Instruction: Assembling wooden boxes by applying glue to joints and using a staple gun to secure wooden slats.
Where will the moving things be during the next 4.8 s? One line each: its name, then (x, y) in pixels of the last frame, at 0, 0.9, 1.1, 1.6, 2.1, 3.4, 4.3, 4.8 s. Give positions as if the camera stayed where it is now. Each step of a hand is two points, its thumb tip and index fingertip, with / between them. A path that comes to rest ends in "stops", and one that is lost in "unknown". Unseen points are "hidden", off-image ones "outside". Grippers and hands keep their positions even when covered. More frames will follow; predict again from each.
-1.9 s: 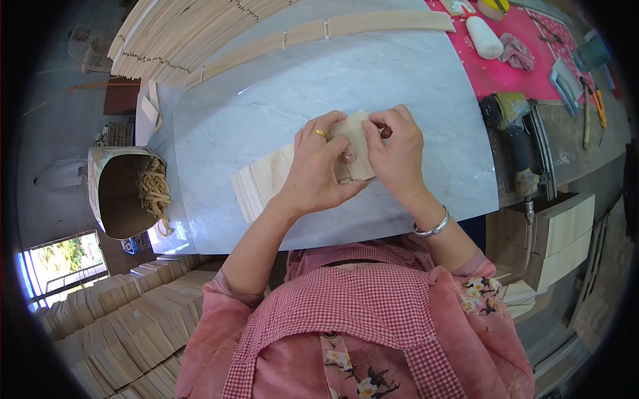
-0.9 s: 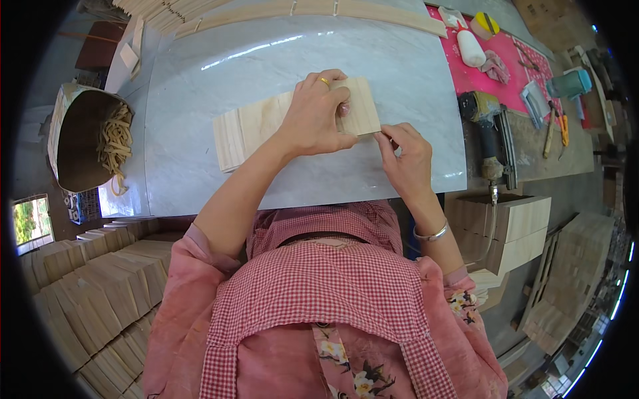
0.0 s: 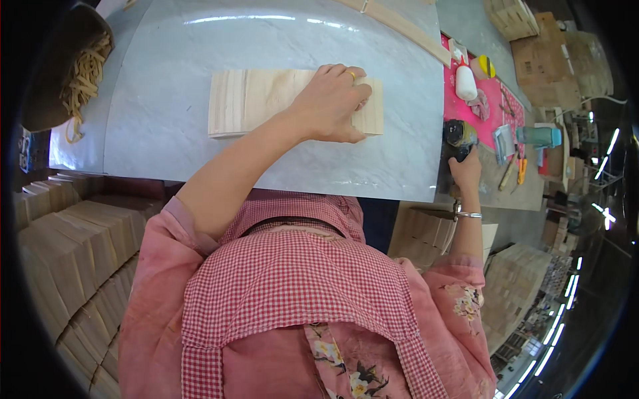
light wooden box: (295, 102) (300, 105) (300, 106) (299, 106) (300, 105) (300, 113) (300, 113) (290, 102)
yellow pneumatic staple gun: (458, 140) (428, 159) (429, 157) (426, 156) (435, 126) (427, 91) (427, 93) (439, 104)
left hand: (356, 127)/(353, 106) (361, 128)/(363, 100) (361, 128)/(364, 101) (360, 129)/(364, 101) (362, 127)/(366, 100) (362, 133)/(366, 98) (363, 131)/(365, 99) (248, 131)/(255, 86)
right hand: (455, 156)/(468, 153) (419, 174)/(426, 173) (419, 174)/(427, 172) (419, 172)/(427, 171) (427, 143)/(435, 144) (423, 108)/(432, 112) (422, 108)/(430, 119) (428, 120)/(437, 127)

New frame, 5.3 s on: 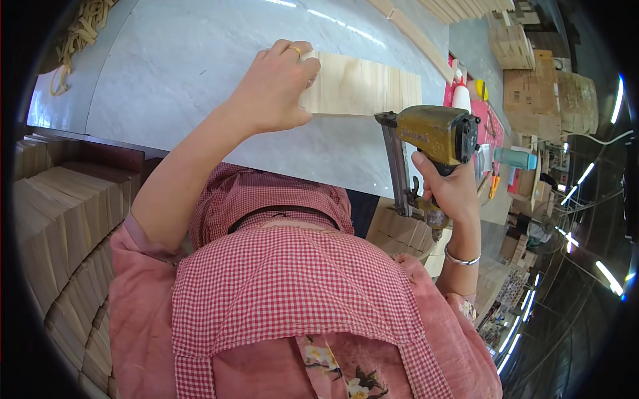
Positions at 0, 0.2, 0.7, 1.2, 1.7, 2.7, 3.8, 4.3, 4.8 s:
light wooden box: (344, 86) (344, 87) (346, 85) (333, 82) (333, 81) (326, 77) (313, 70) (323, 85) (325, 82)
yellow pneumatic staple gun: (430, 143) (428, 142) (438, 137) (378, 140) (371, 142) (366, 97) (369, 88) (373, 56) (404, 51)
left hand: (295, 101)/(305, 75) (298, 101)/(306, 76) (293, 106)/(295, 79) (284, 116)/(279, 83) (288, 113)/(286, 71) (290, 120)/(283, 71) (280, 111)/(252, 82) (291, 111)/(261, 91) (291, 108)/(267, 83)
right hand: (416, 155)/(423, 156) (414, 155)/(420, 157) (418, 150)/(423, 153) (357, 164)/(371, 143) (348, 163)/(363, 154) (345, 123)/(362, 105) (349, 115)/(366, 95) (355, 80)/(369, 64) (387, 71)/(398, 57)

